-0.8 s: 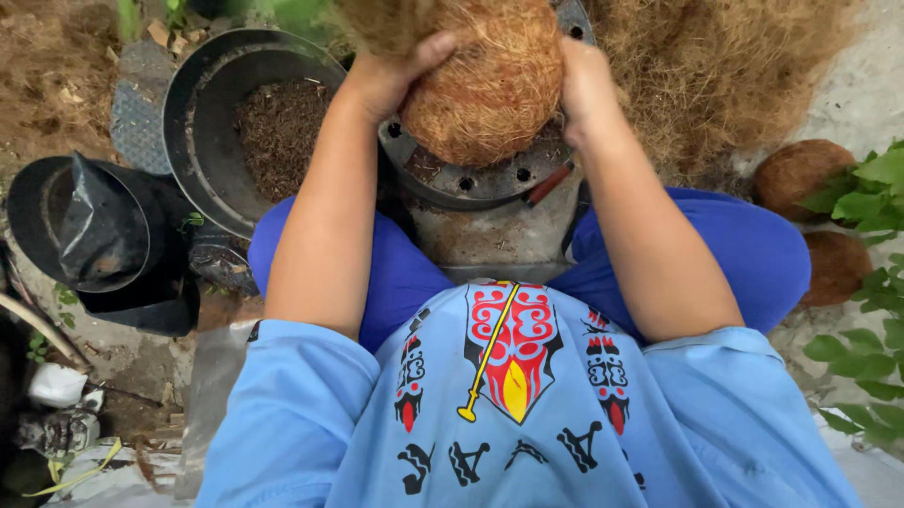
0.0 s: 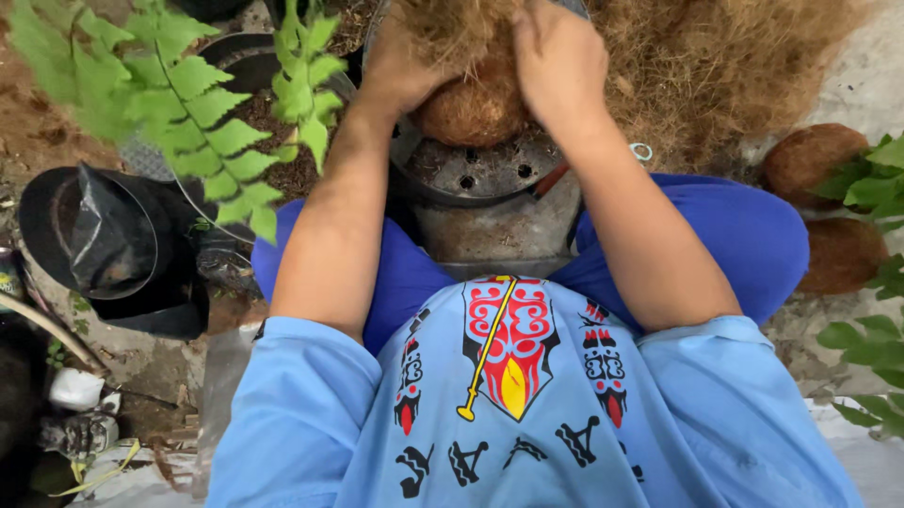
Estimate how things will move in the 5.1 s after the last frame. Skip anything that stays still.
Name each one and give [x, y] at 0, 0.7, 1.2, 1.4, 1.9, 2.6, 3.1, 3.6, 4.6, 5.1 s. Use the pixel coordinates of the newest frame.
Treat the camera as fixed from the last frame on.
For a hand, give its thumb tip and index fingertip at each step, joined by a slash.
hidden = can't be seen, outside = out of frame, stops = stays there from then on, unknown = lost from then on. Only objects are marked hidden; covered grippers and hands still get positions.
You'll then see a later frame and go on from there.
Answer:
fern with coconut-fiber root ball: [470, 78] [470, 66] [487, 78] [485, 82] [479, 56] [481, 96] [475, 56] [478, 65] [489, 35] [468, 66]
left hand: [475, 57]/[438, 7] [382, 36]/outside [481, 61]/[408, 0] [481, 81]/[425, 1] [442, 17]/outside [457, 94]/[461, 17] [400, 6]/outside [443, 43]/outside [431, 24]/[417, 9] outside
right hand: [519, 13]/[527, 19] [506, 52]/[495, 42] [540, 2]/[545, 6] [538, 1]/[540, 3] [458, 136]/[466, 158] outside/[556, 28] [433, 146]/[437, 169] [558, 15]/[544, 34] [451, 108]/[459, 111] [528, 35]/[508, 44]

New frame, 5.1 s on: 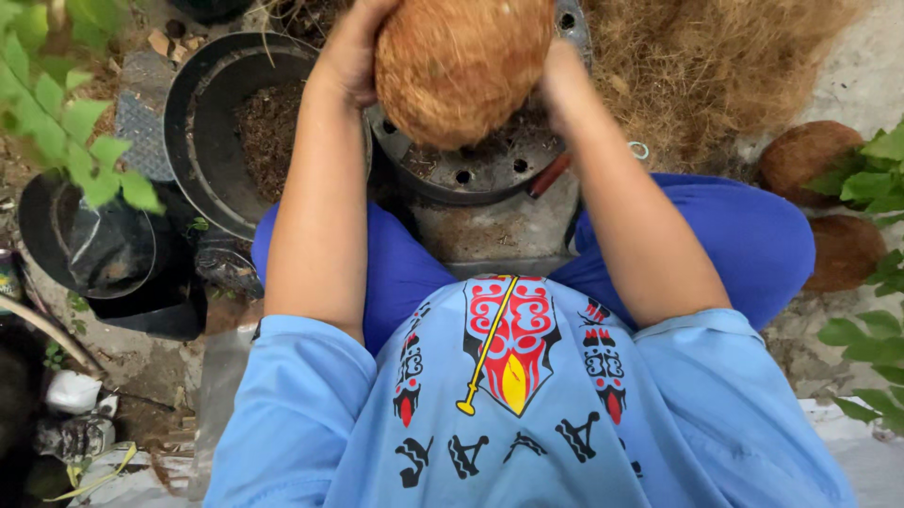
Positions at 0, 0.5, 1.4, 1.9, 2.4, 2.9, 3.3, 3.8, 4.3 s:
fern with coconut-fiber root ball: [463, 63] [460, 55] [455, 41] [473, 80] [458, 39] [474, 78] [465, 85] [456, 93] [468, 61]
left hand: outside [467, 57]/[442, 17] outside [457, 41]/[440, 1] outside [438, 30]/outside [489, 50]/outside [470, 32]/[460, 5] [399, 18]/outside
right hand: [523, 34]/[504, 44] [534, 7]/[544, 20] [462, 119]/[472, 148] outside/[564, 15] [433, 130]/[439, 153] outside/[535, 13] [507, 12]/[522, 21] [482, 45]/[493, 50] [506, 63]/[489, 55]

